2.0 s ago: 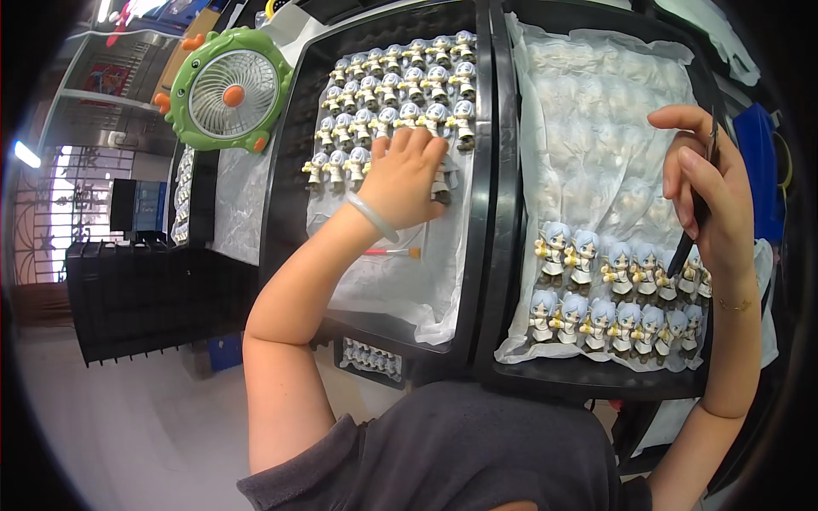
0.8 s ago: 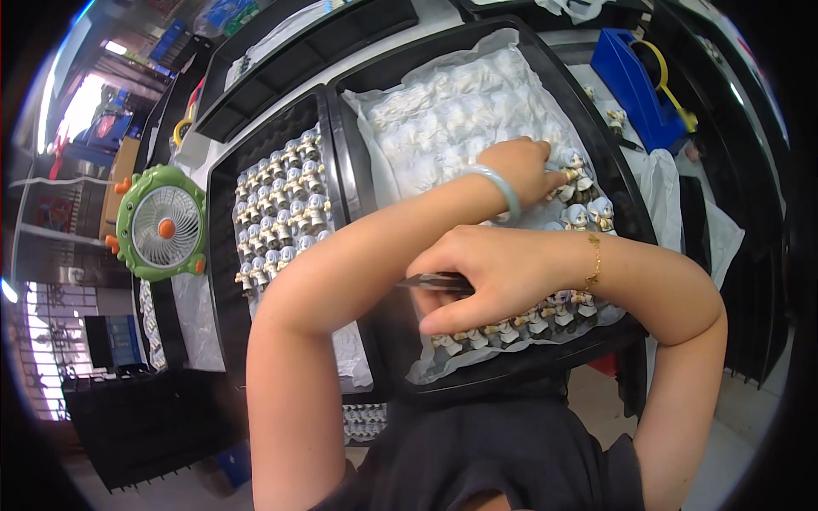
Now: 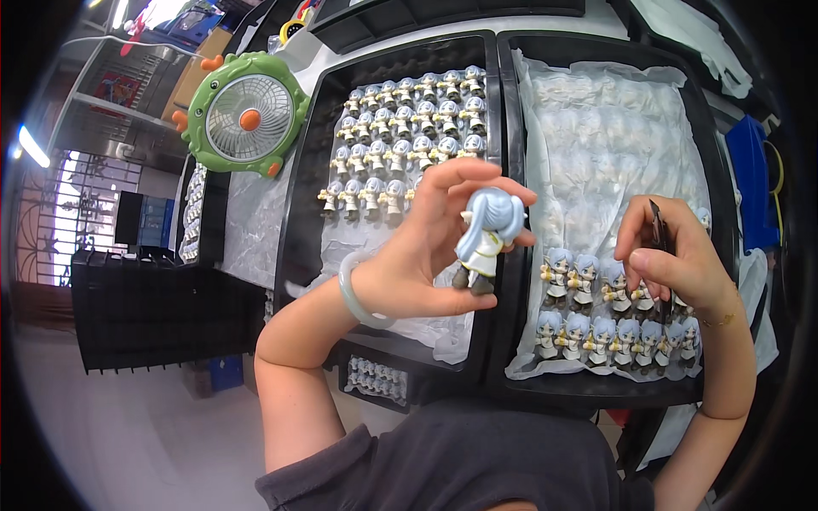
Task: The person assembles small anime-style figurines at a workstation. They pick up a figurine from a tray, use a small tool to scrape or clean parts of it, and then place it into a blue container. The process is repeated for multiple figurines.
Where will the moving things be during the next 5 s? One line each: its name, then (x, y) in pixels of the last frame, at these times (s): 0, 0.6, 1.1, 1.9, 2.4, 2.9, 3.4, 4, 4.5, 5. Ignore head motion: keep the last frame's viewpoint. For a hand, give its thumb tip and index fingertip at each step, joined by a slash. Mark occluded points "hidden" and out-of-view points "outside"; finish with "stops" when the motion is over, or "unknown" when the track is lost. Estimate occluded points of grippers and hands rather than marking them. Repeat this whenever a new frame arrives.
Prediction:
black craft knife: (661, 249) (661, 241) (655, 211) (646, 179) (607, 183) (611, 182) (614, 181) (608, 180) (609, 184) (614, 188)
blue-haired figurine: (486, 239) (484, 236) (425, 152) (476, 203) (479, 196) hidden hidden hidden (471, 205) (471, 205)
left hand: (489, 310)/(491, 162) (470, 266)/(495, 190) (443, 189)/(427, 126) (474, 225)/(484, 174) (478, 224)/(487, 160) (488, 220)/(495, 154) (496, 224)/(500, 158) (487, 226)/(495, 162) (418, 193)/(417, 169) (371, 281)/(381, 274)

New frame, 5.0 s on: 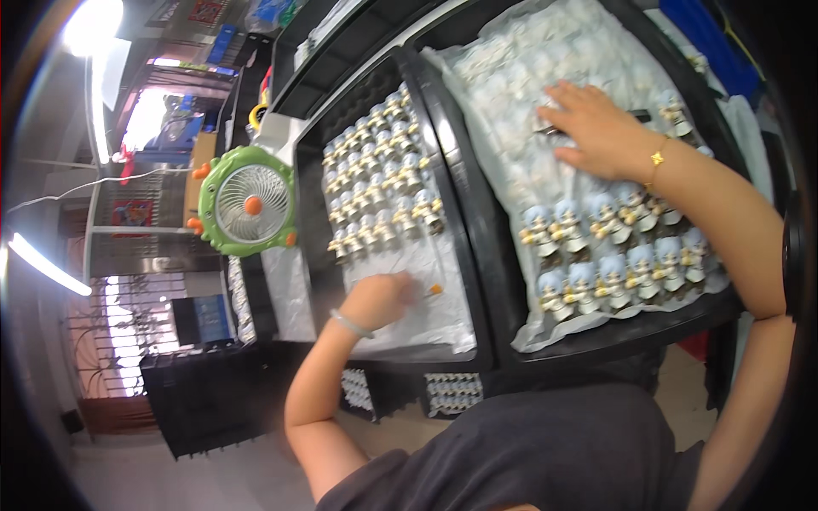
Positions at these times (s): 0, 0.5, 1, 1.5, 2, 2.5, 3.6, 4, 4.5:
red paintbrush: (412, 294) (350, 234) (501, 139) (507, 123) (512, 108) stops
blue-haired figurine: (674, 115) (674, 115) (674, 115) (667, 69) (405, 217) (418, 239) (324, 264) (354, 278) (350, 275)
left hand: (398, 304)/(405, 295) (351, 235)/(352, 221) (599, 72)/(586, 52) (672, 72)/(662, 42) (433, 269)/(395, 159) (431, 274)/(417, 203) (341, 278)/(319, 233) (358, 296)/(350, 261) (501, 251)/(513, 225)
right hand: (568, 147)/(547, 110) (602, 125)/(596, 109) (574, 132)/(568, 121) (582, 123)/(571, 115) (599, 136)/(597, 118) (607, 132)/(603, 114) (608, 129)/(602, 111) (607, 130)/(602, 112) (597, 132)/(599, 116)

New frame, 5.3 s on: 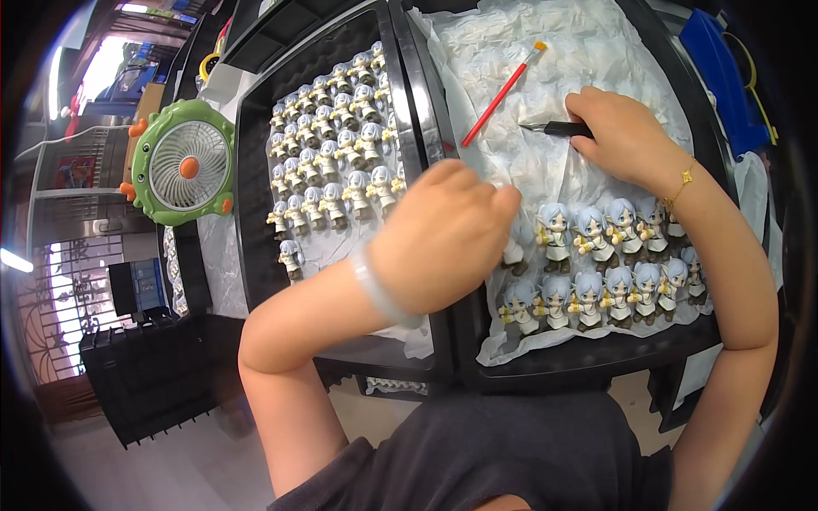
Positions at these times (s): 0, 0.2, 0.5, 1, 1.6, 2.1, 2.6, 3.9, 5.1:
black craft knife: (562, 129) (562, 130) (568, 129) (575, 129) (578, 128) (580, 127) (579, 128) (565, 131) hidden
blue-haired figurine: (516, 245) (420, 229) (369, 258) (379, 269) (394, 251) (293, 196) (309, 258) (299, 256) (299, 256)
blue-haired figurine: (553, 235) (553, 235) (553, 235) (553, 235) (553, 235) (553, 235) (553, 235) (419, 243) (427, 253)
left hand: (496, 239)/(496, 209) (408, 226)/(434, 166) (367, 329)/(389, 202) (391, 321)/(375, 217) (409, 289)/(381, 202) (318, 237)/(281, 168) (304, 279)/(292, 239) (421, 319)/(423, 174) (435, 292)/(440, 201)

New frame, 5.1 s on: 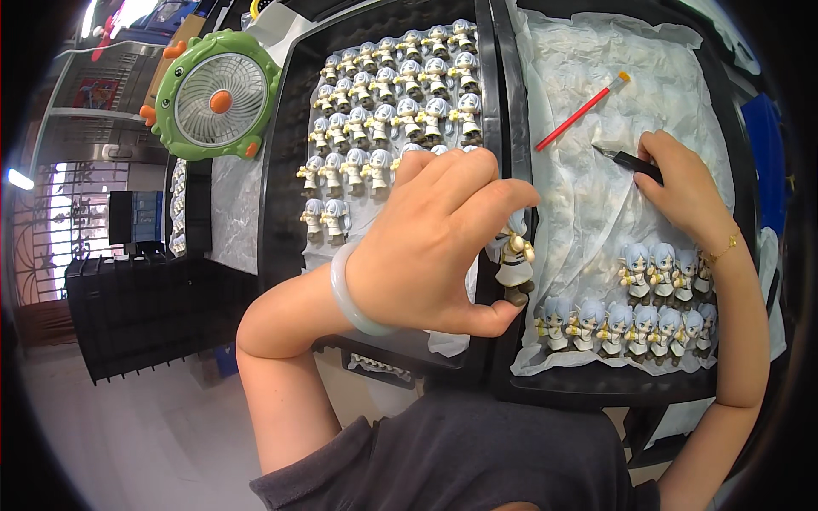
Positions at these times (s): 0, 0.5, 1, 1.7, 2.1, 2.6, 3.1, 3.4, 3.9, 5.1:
black craft knife: hidden (633, 163) (634, 162) (635, 162) (624, 161) (611, 154) (617, 158) (629, 163) stops
blue-haired figurine: (515, 255) (518, 267) (519, 266) (365, 184) (350, 223) stops
blue-haired figurine: (635, 271) (635, 271) (635, 271) (635, 271) (635, 271) (637, 273) (548, 263) (526, 286) (525, 276) (370, 230)
left hand: (491, 293)/(528, 202) (500, 313)/(524, 219) (504, 312)/(514, 218) (365, 239)/(355, 147) (345, 253)/(353, 196) (630, 267)/(630, 236) (539, 276)/(553, 210) (514, 346)/(556, 222) (493, 293)/(557, 228) (370, 254)/(369, 192)

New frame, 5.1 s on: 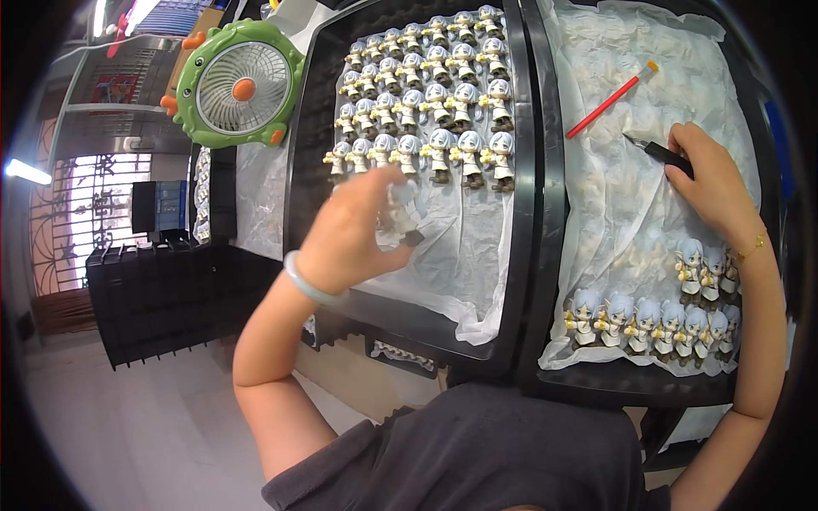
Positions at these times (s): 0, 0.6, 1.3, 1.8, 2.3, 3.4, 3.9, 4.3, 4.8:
black craft knife: (662, 153) (646, 148) (621, 142) (656, 152) (669, 160) (668, 157) (666, 159) (681, 84) (645, 76)
blue-haired figurine: (400, 215) hidden hidden hidden (385, 205) stops
blue-haired figurine: (689, 268) (689, 268) (639, 250) (521, 217) (522, 241) (519, 270) (427, 220) hidden hidden
blue-haired figurine: (713, 273) (713, 273) (713, 273) (713, 273) (713, 273) (713, 273) (713, 273) (713, 273) (692, 247)
left hand: (400, 239)/(400, 175) (545, 241)/(598, 199) (632, 217)/(638, 179) (515, 293)/(519, 146) (520, 299)/(536, 182) (528, 313)/(509, 213) (422, 247)/(429, 187) (602, 251)/(650, 209) (675, 250)/(679, 219)
right hand: (677, 170)/(681, 153) (659, 171)/(665, 153) (653, 161)/(649, 154) (671, 176)/(678, 160) (680, 180)/(685, 160) (682, 176)/(685, 155) (684, 175)/(688, 158) (687, 109)/(692, 101) (658, 115)/(666, 101)

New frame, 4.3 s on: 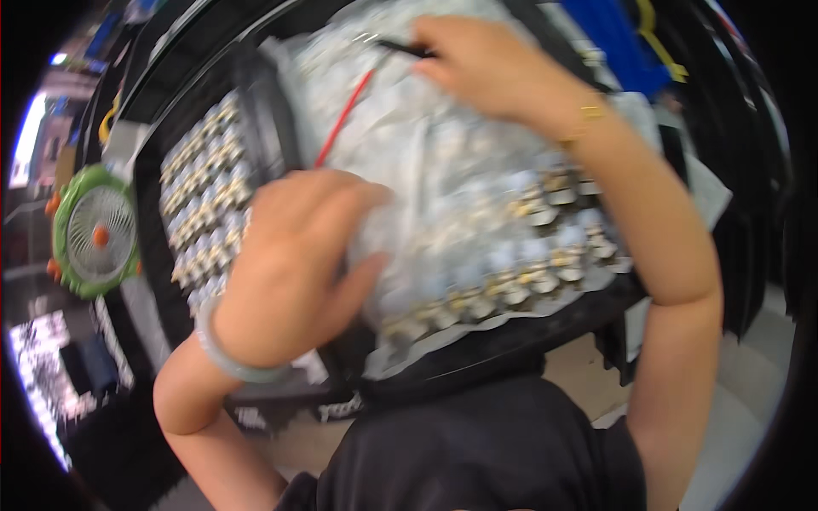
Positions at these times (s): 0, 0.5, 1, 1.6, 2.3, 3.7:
black craft knife: (403, 47) (358, 69) (380, 115) (426, 125) (425, 124) (377, 63)
blue-haired figurine: (530, 201) (487, 190) (279, 299) (238, 275) (264, 287) hidden
left hand: (360, 262)/(377, 200) (469, 205)/(463, 173) (284, 367)/(261, 235) (297, 324)/(227, 212) (302, 313)/(250, 236) (502, 217)/(515, 169)
right hand: (417, 67)/(426, 53) (390, 94)/(398, 73) (406, 137)/(412, 123) (445, 144)/(447, 124) (448, 140)/(455, 118) (396, 90)/(407, 69)

